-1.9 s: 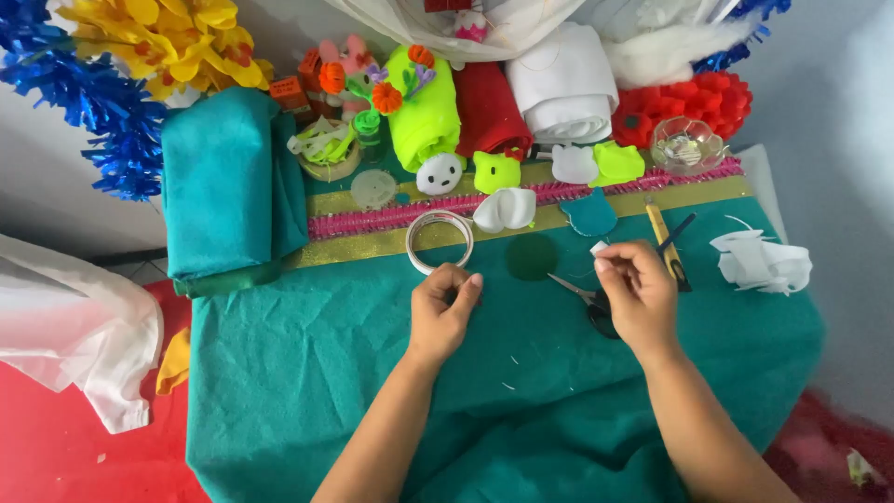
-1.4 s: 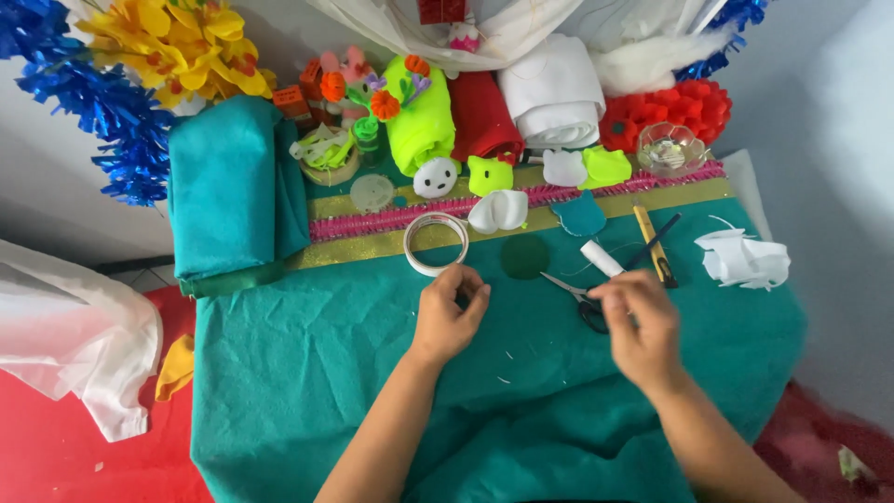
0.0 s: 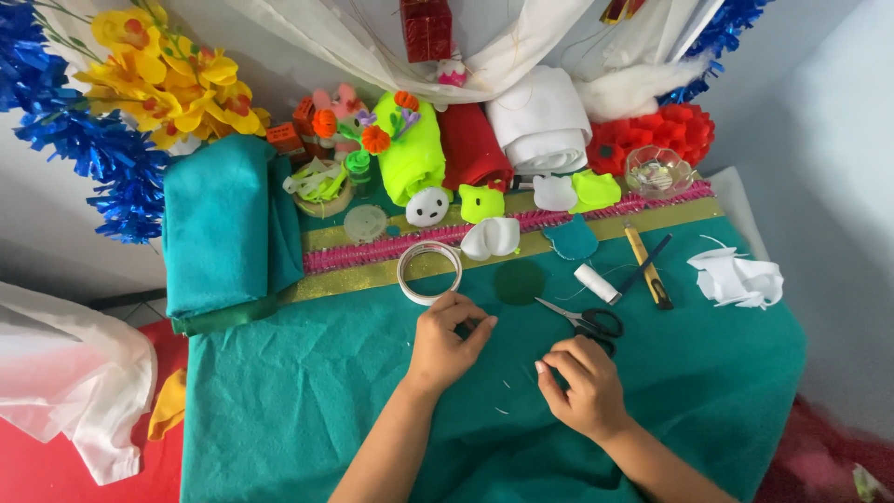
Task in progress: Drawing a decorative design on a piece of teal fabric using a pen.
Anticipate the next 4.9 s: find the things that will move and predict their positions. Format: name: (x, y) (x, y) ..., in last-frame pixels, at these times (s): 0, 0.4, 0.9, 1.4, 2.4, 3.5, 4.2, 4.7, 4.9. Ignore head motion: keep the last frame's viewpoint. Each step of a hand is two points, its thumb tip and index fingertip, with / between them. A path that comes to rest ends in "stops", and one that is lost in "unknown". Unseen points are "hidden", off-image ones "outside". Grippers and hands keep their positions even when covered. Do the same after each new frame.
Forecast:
blue pen with white cap: (641, 268) (641, 268) (641, 268) (656, 271) hidden (563, 379) (716, 250) (785, 256) (838, 280)
white fabric scraps: (738, 279) (738, 279) (738, 279) (738, 279) (809, 255) (532, 374) (699, 259) (708, 270) (708, 270)
left hand: (492, 319)/(488, 323) (495, 324)/(492, 321) (480, 321)/(493, 320) (477, 321)/(495, 327) (487, 316)/(492, 313) (442, 351)/(443, 338) (522, 434)/(515, 362) (474, 373)/(469, 352) (342, 293)/(308, 266)
right hand: (538, 364)/(543, 365) (538, 364)/(543, 366) (542, 365)/(541, 364) (663, 289)/(648, 282) (841, 255)/(846, 265) (560, 394)/(555, 389) (687, 261)/(724, 250) (759, 252)/(804, 238) (827, 257)/(802, 279)

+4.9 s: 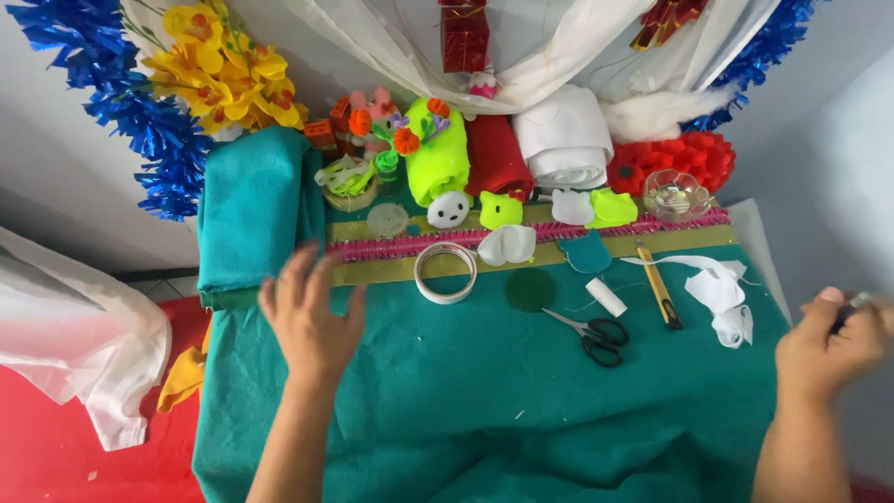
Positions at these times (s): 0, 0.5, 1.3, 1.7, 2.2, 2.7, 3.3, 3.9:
blue pen with white cap: (844, 313) (815, 321) (792, 322) (745, 345) (572, 380) (625, 351) (644, 411) (687, 406)
teal felt piece: (253, 211) (253, 205) (241, 195) (353, 280) (461, 405) (500, 351) (512, 346) (504, 380)
left hand: (363, 282)/(335, 253) (259, 247)/(241, 231) (247, 268)/(214, 242) (260, 327)/(273, 325) (388, 374)/(419, 305) (387, 367)/(418, 325) (481, 463)/(482, 376) (385, 396)/(392, 348)
right hand: (835, 290)/(809, 310) (809, 298)/(778, 312) (785, 301)/(757, 315) (698, 319)/(743, 307) (527, 405)/(508, 365) (574, 343)/(563, 340) (604, 403)/(582, 403) (657, 413)/(694, 419)

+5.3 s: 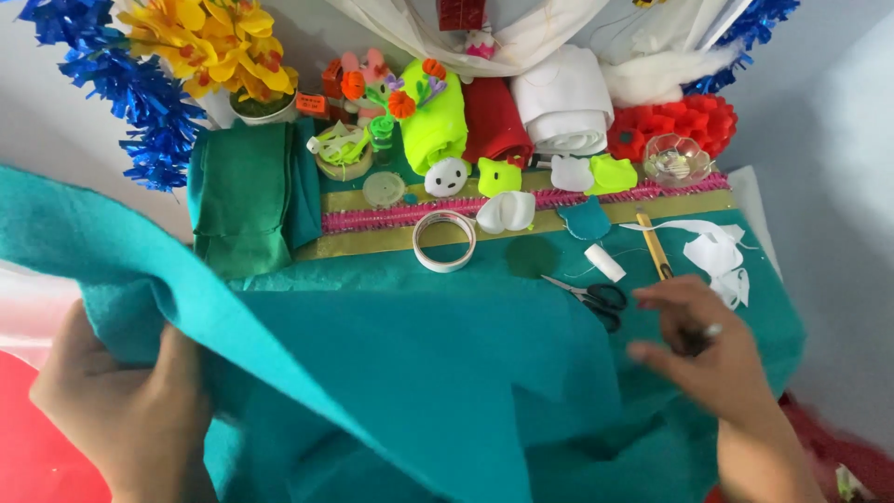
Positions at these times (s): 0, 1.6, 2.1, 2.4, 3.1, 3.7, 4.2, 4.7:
blue pen with white cap: (697, 337) (709, 398) (754, 369) (698, 401) (614, 451) (645, 406) (638, 413) (787, 402)
teal felt piece: (377, 370) (403, 372) (484, 395) (482, 404) (492, 387) (522, 305) (519, 341) (557, 397)
left hand: (181, 294)/(167, 317) (251, 419)/(251, 457) (324, 347)/(292, 285) (424, 464)/(411, 457) (375, 409)/(416, 360) (475, 423)/(502, 396) (469, 429)/(486, 403) (453, 399)/(473, 364)
right hand: (631, 347)/(639, 296) (648, 406)/(628, 315) (673, 339)/(682, 321) outside/(618, 468) (548, 499)/(555, 374) (616, 378)/(575, 361) (630, 393)/(576, 370) (729, 378)/(675, 357)

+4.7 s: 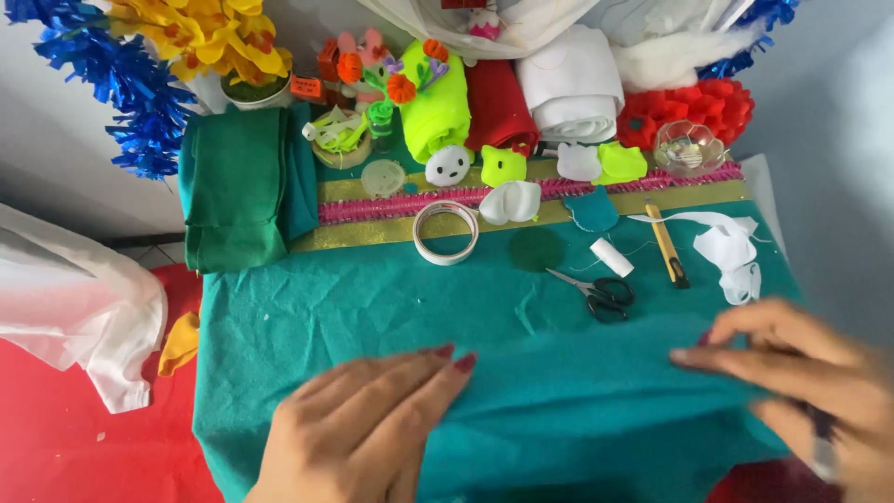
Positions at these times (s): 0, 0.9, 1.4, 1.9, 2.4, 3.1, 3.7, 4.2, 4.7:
blue pen with white cap: (803, 412) (613, 379) (584, 277) (595, 260) (593, 277) (589, 279) (651, 278) (683, 275) (616, 267)
teal felt piece: (559, 405) (519, 324) (525, 313) (517, 323) (515, 332) (514, 325) (500, 328) (495, 330) (504, 326)
left hand: (447, 413)/(469, 374) (501, 380)/(504, 341) (555, 339)/(560, 287) (493, 293)/(461, 271) (468, 298)/(421, 274) (491, 293)/(490, 254) (558, 321)/(575, 287) (588, 354)/(572, 273) (586, 363)/(564, 278)
right hand: (741, 384)/(683, 360) (602, 389)/(571, 331) (570, 281)/(575, 250) (573, 263)/(584, 255) (571, 273)/(572, 263) (563, 283)/(566, 268) (613, 276)/(635, 261) (637, 275)/(653, 253) (621, 252)/(600, 225)

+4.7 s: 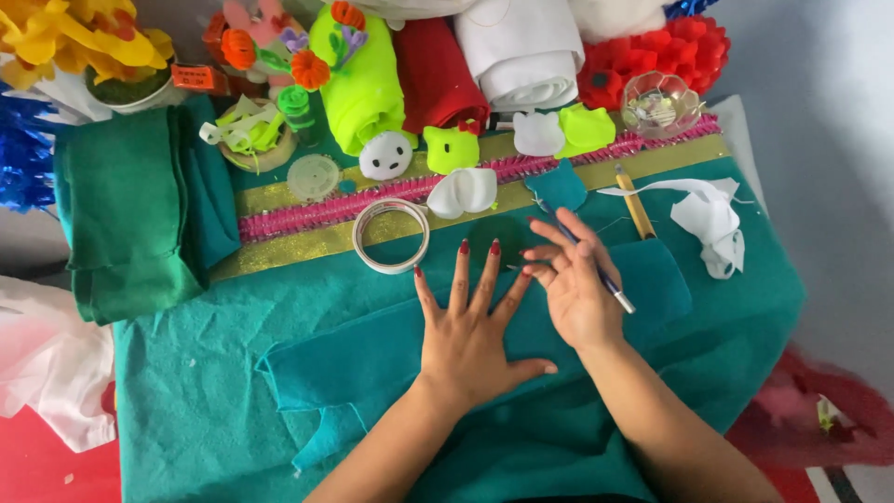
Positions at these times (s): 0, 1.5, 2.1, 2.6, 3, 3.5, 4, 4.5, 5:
blue pen with white cap: (585, 257) (648, 269) (600, 313) (620, 317) (604, 334) (658, 294) (659, 281) (633, 311) (617, 321)
left hand: (558, 371)/(528, 276) (564, 363)/(530, 277) (564, 363)/(508, 269) (554, 352)/(529, 276) (554, 354)/(531, 277) (553, 354)/(528, 278) (576, 329)/(564, 263) (578, 335)/(554, 257) (571, 336)/(546, 255)
right hand: (589, 242)/(565, 209) (583, 260)/(562, 257) (545, 305)/(537, 296) (563, 310)/(554, 306) (550, 316)/(546, 320) (612, 277)/(602, 271) (600, 275)/(585, 274) (574, 301)/(561, 309) (567, 299)/(548, 307)

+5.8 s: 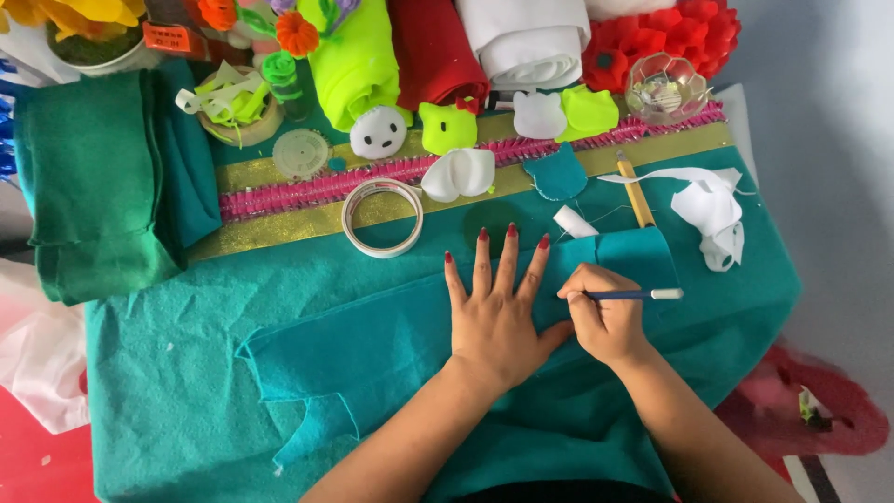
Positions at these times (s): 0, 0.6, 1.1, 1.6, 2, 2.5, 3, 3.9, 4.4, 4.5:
blue pen with white cap: (622, 295) (628, 298) (617, 306) (628, 298) (630, 299) (616, 306) (621, 304) (624, 299) (640, 296) (635, 305)
right hand: (572, 284)/(558, 299) (570, 284)/(554, 291) (559, 291)/(545, 304) (575, 285)/(561, 301) (577, 281)/(562, 295) (560, 286)/(545, 295) (565, 290)/(550, 307) (571, 279)/(554, 291) (590, 275)/(575, 275) (577, 282)/(567, 281)

